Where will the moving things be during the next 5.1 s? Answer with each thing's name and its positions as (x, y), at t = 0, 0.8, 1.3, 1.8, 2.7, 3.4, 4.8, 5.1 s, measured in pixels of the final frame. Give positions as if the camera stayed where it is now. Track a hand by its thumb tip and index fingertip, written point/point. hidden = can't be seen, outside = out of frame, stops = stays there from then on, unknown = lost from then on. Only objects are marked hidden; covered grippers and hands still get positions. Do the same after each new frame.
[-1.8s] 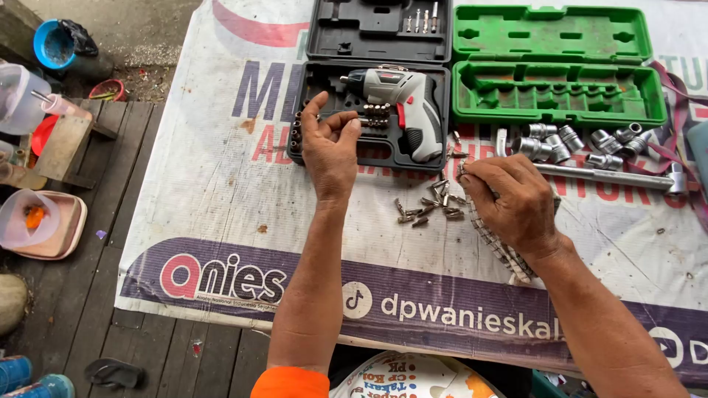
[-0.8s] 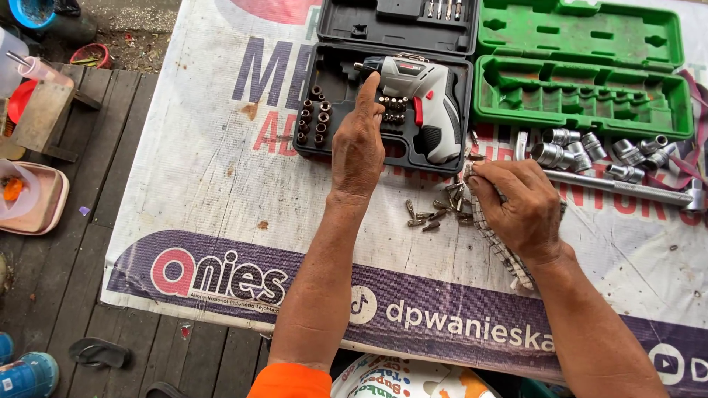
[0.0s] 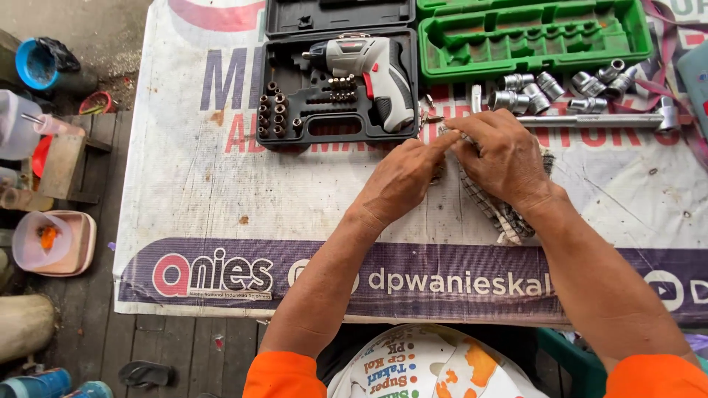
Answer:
checkered cloth rag: (498, 210) (514, 219) stops
left hand: (436, 161)/(455, 133) (438, 143)/(417, 107) (442, 142)/(419, 105) (444, 142)/(436, 100) (437, 141)/(406, 98) (434, 137)/(399, 98) (433, 135)/(416, 104) (433, 135)/(420, 105)

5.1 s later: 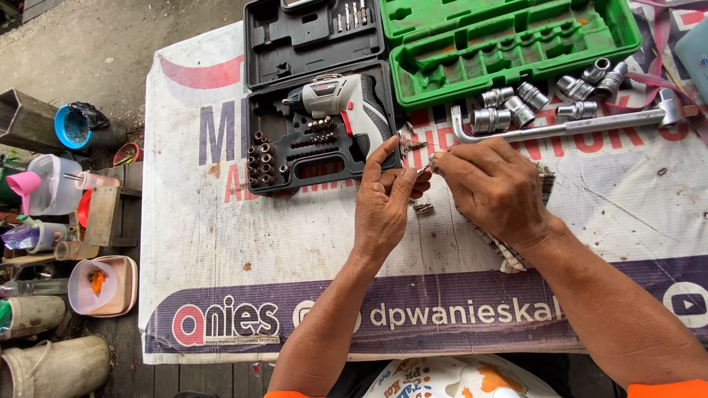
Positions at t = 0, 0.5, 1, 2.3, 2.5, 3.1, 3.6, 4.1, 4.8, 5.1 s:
left hand: (412, 170)/(396, 139) (410, 170)/(405, 142) (426, 175)/(409, 141) (418, 170)/(416, 157) (415, 169)/(410, 159) (420, 173)/(401, 148) (422, 175)/(414, 149) (415, 174)/(403, 149) (420, 175)/(399, 144) (419, 175)/(394, 141)
right hand: (441, 161)/(435, 159) (435, 169)/(429, 164) (442, 167)/(438, 166) (436, 168)/(430, 170) (434, 172)/(427, 174) (433, 172)/(431, 169) (435, 171)/(436, 166) (434, 172)/(432, 165) (435, 171)/(431, 169) (438, 167)/(437, 166)

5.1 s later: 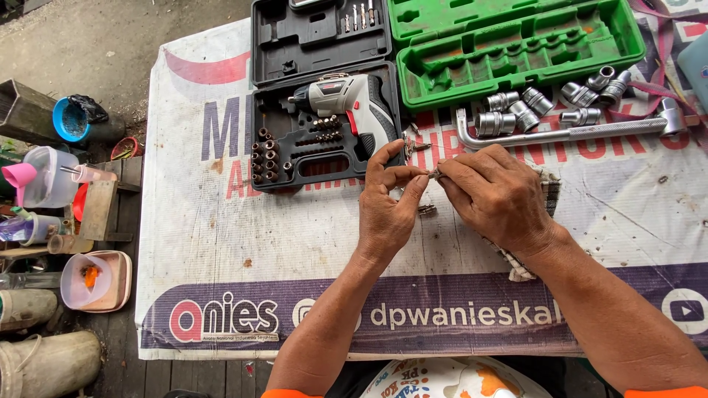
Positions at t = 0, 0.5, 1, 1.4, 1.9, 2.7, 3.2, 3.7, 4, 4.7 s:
left hand: (424, 176)/(400, 142) (424, 175)/(390, 140) (422, 174)/(386, 138) (415, 169)/(386, 144) (419, 170)/(398, 149) (426, 175)/(398, 143) (427, 176)/(392, 141) stops

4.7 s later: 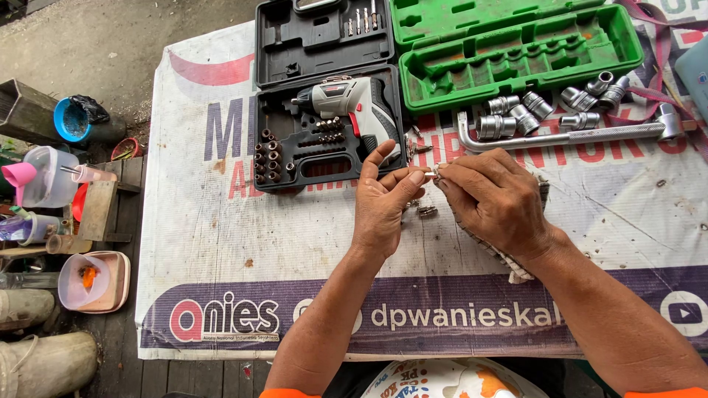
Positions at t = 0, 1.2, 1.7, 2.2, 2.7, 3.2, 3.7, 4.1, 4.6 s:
left hand: (421, 173)/(392, 146) (415, 171)/(389, 145) (422, 174)/(394, 148) (424, 173)/(400, 147) (436, 177)/(408, 142) (416, 169)/(391, 145) (435, 180)/(407, 138) (427, 179)/(401, 140) (426, 176)/(407, 143)

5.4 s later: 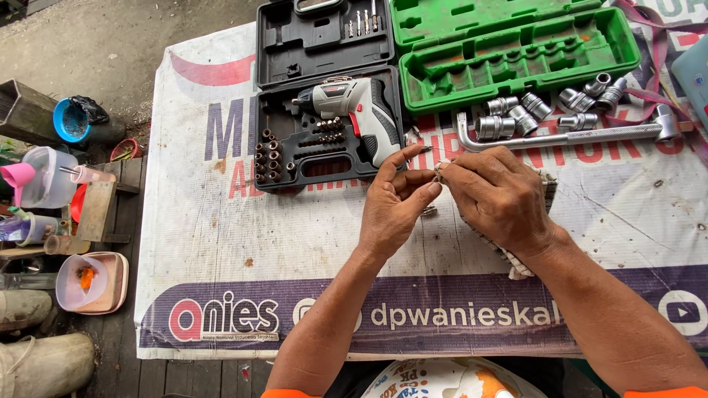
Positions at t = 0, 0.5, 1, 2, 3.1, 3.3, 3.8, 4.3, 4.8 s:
checkered cloth rag: (508, 253) (507, 254) (503, 257) (464, 238) (467, 237) (473, 235) (493, 241) (504, 242) (503, 243)
small metal screwdriver bit: (436, 178) (433, 176) (427, 174) (311, 134) hidden hidden hidden hidden hidden
left hand: (437, 185)/(417, 146) (430, 179)/(416, 147) (423, 174)/(413, 144) (313, 141)/(296, 116) (318, 129)/(301, 95) (317, 128)/(295, 96) (399, 165)/(403, 135) (409, 186)/(415, 154) (415, 192)/(421, 155)
right hand: (450, 166)/(445, 172) (450, 166)/(446, 171) (443, 174)/(437, 177) (414, 169)/(412, 164) (420, 172)/(418, 169) (426, 172)/(427, 159) (447, 170)/(437, 159) (442, 174)/(437, 160) (441, 177)/(437, 163)

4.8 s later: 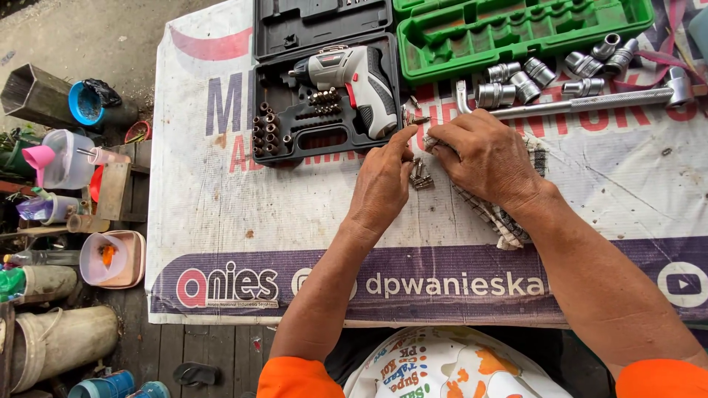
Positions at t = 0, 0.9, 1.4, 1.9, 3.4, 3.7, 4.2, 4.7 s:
checkered cloth rag: (498, 216) (479, 215) stops
left hand: (411, 165)/(416, 126) (415, 146)/(391, 110) (414, 151)/(387, 111) (404, 145)/(389, 111) (396, 137)/(369, 105) (402, 140)/(372, 110) (411, 144)/(378, 104) (411, 143)/(381, 107)
right hand: (436, 149)/(432, 134) (424, 140)/(414, 140) (427, 136)/(417, 134) (432, 131)/(424, 126) (433, 132)/(429, 126) (423, 139)/(417, 142) (424, 135)/(420, 134) (427, 138)/(424, 136)

